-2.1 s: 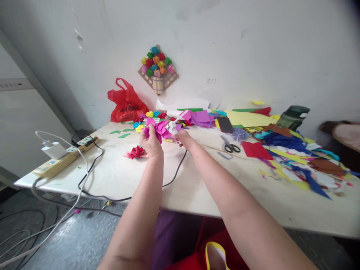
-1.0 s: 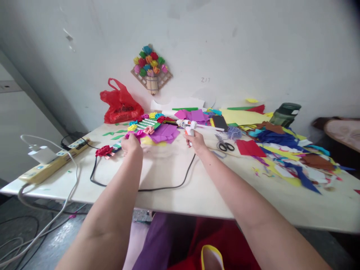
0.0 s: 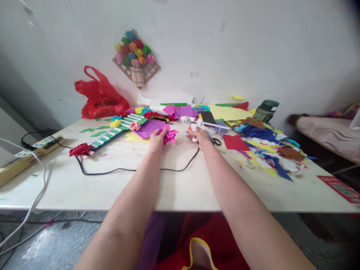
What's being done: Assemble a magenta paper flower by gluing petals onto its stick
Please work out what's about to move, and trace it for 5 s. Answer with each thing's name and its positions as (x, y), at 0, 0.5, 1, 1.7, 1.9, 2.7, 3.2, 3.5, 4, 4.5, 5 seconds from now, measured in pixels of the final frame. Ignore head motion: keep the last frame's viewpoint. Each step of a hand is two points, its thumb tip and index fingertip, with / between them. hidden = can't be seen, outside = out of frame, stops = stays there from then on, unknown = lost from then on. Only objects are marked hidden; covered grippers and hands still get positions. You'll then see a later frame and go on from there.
white hot glue gun: (195, 128) (196, 130) (196, 131) (193, 132) (193, 132) (190, 130) (189, 130) (188, 129) (189, 129) (200, 126) (203, 123)
right hand: (187, 131)/(189, 129) (188, 132)/(189, 132) (189, 132)/(189, 135) (186, 136)/(188, 140) (185, 137)/(188, 142) (183, 137)/(188, 141) (182, 138)/(187, 139) (182, 137)/(186, 139) (182, 138)/(186, 139) (191, 126)/(192, 134) (193, 123)/(195, 129)

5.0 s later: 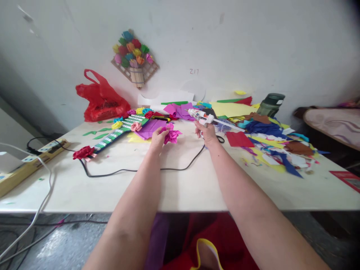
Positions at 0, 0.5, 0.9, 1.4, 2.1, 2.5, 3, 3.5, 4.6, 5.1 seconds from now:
magenta paper flower: (172, 135) (159, 129) (167, 131) (172, 133) (172, 131) (177, 132) (182, 134) (181, 138) (183, 138) (183, 141)
white hot glue gun: (204, 121) (195, 120) (182, 133) (183, 136) hidden hidden hidden hidden hidden hidden
left hand: (170, 131)/(170, 129) (157, 126)/(156, 126) (164, 127)/(164, 124) (169, 129)/(169, 126) (169, 129)/(165, 124) (173, 131)/(165, 121) (175, 133)/(172, 123) (178, 134)/(179, 124) (180, 133)/(183, 127) (187, 138)/(185, 135)
right hand: (194, 121)/(196, 127) (198, 128)/(199, 120) (188, 139)/(185, 131) (186, 140)/(184, 134) unknown

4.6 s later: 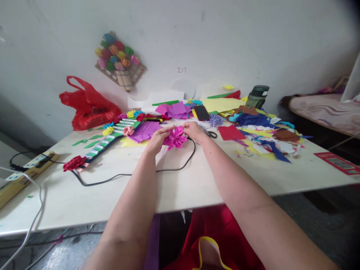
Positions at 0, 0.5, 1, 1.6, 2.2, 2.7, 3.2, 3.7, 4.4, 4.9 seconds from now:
thin wooden stick: hidden hidden hidden hidden hidden hidden hidden (184, 123) (187, 110) (191, 123)
left hand: (172, 133)/(175, 127) (179, 137)/(178, 134) (171, 129)/(168, 127) (173, 131)/(170, 130) (175, 132)/(170, 134) (173, 131)/(168, 132) (173, 132)/(168, 134) (173, 133)/(168, 134) (167, 128)/(164, 128) (168, 130)/(164, 129)
right hand: (182, 131)/(181, 131) (180, 132)/(179, 132) (179, 124)/(178, 122) (177, 133)/(178, 134) (177, 131)/(178, 132) (197, 134)/(195, 132) (196, 128)/(195, 128) (182, 123)/(184, 129) (191, 113)/(188, 119) (191, 123)/(190, 127)

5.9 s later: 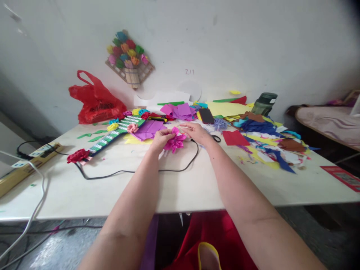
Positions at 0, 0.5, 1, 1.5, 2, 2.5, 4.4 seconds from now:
thin wooden stick: (184, 127) (180, 130) stops
right hand: (181, 129)/(178, 126) (180, 132)/(175, 129) (180, 132)/(174, 129) (179, 132)/(173, 129) (180, 132)/(172, 128) (179, 132)/(172, 129) (177, 131)/(173, 131)

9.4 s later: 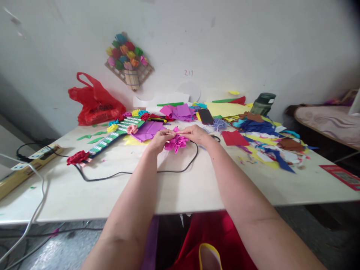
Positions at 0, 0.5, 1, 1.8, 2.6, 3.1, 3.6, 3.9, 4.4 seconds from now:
left hand: (178, 136)/(174, 135) (174, 128)/(173, 133) (177, 132)/(173, 137) (180, 136)/(175, 139) (172, 126)/(169, 121) (174, 131)/(172, 125) (173, 133)/(172, 125) (172, 135)/(173, 130) (172, 134)/(169, 134)

